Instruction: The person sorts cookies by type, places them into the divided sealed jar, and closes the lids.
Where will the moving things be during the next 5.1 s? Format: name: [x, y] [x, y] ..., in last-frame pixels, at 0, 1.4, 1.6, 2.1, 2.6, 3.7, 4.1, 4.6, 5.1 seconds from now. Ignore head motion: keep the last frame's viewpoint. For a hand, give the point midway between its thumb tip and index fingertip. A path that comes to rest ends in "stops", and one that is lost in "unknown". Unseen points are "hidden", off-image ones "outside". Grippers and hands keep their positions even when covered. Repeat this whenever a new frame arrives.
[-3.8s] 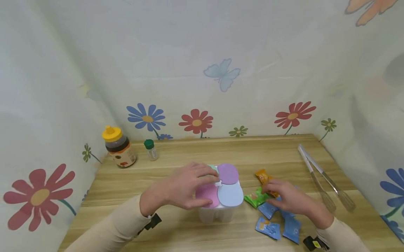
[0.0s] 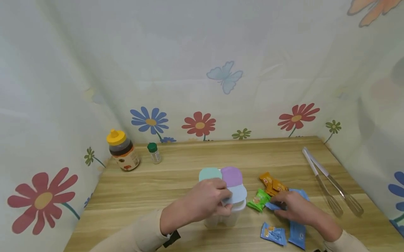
light blue jar lid: [234, 194] [230, 183] [230, 182] stops
blue cookie packet: [273, 206] [273, 198] [272, 195] [268, 194] [263, 191] [246, 195] [242, 194] [235, 196] [232, 197]
left hand: [224, 199] [221, 189] [221, 189] stops
right hand: [266, 205] [269, 195] [268, 193] [264, 192] [261, 188] [247, 191] [243, 190] [236, 193] [233, 197]

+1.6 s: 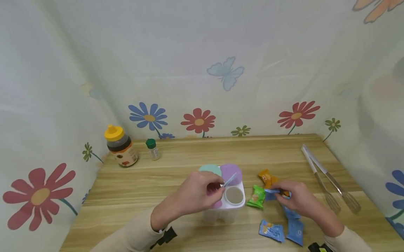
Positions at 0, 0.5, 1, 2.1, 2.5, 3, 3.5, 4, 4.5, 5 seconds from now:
blue cookie packet: [271, 193] [268, 192] [263, 189] [246, 193] [242, 192] [235, 194] [231, 196] [230, 196] hidden hidden
right hand: [267, 190] [264, 189] [261, 186] [247, 189] [242, 188] [236, 191] [232, 195] [231, 197] [235, 198] [235, 199]

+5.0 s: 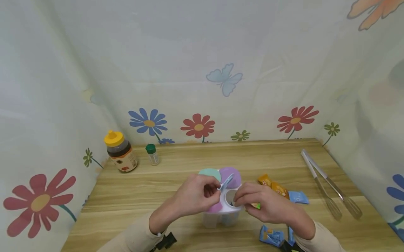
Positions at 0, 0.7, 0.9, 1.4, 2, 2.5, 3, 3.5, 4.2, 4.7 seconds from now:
right hand: [235, 204] [240, 198] [242, 197] [247, 197] [254, 201] [257, 207] [256, 214] [257, 221] [259, 226] [258, 230]

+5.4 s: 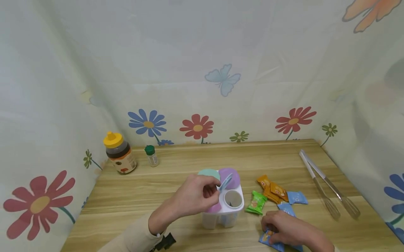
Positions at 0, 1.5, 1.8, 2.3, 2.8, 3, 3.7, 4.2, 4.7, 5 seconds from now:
blue cookie packet: [271, 239] [261, 222] [260, 220] [257, 213] [253, 208] [252, 208] [249, 206] [246, 202] [240, 198] [239, 198]
right hand: [260, 234] [256, 217] [255, 213] [252, 206] [253, 205] [253, 204] [249, 201] [248, 197] [242, 190] [239, 189]

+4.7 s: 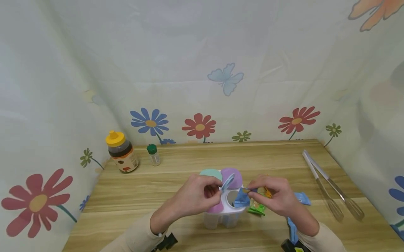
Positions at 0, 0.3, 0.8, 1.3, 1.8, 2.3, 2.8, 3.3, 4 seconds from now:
blue cookie packet: [242, 198] [241, 198] [238, 199] [233, 200] [232, 201] hidden hidden hidden hidden
right hand: [244, 190] [242, 189] [237, 189] [232, 195] [232, 196] [237, 198] [237, 196] [240, 192] [249, 192]

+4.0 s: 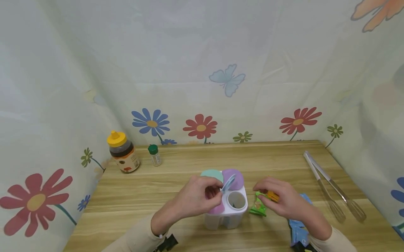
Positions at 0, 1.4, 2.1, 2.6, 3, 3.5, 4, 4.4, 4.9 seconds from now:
right hand: [251, 193] [272, 195] [276, 198] [279, 204] [281, 208] [282, 215] [284, 227] [284, 229] [284, 235]

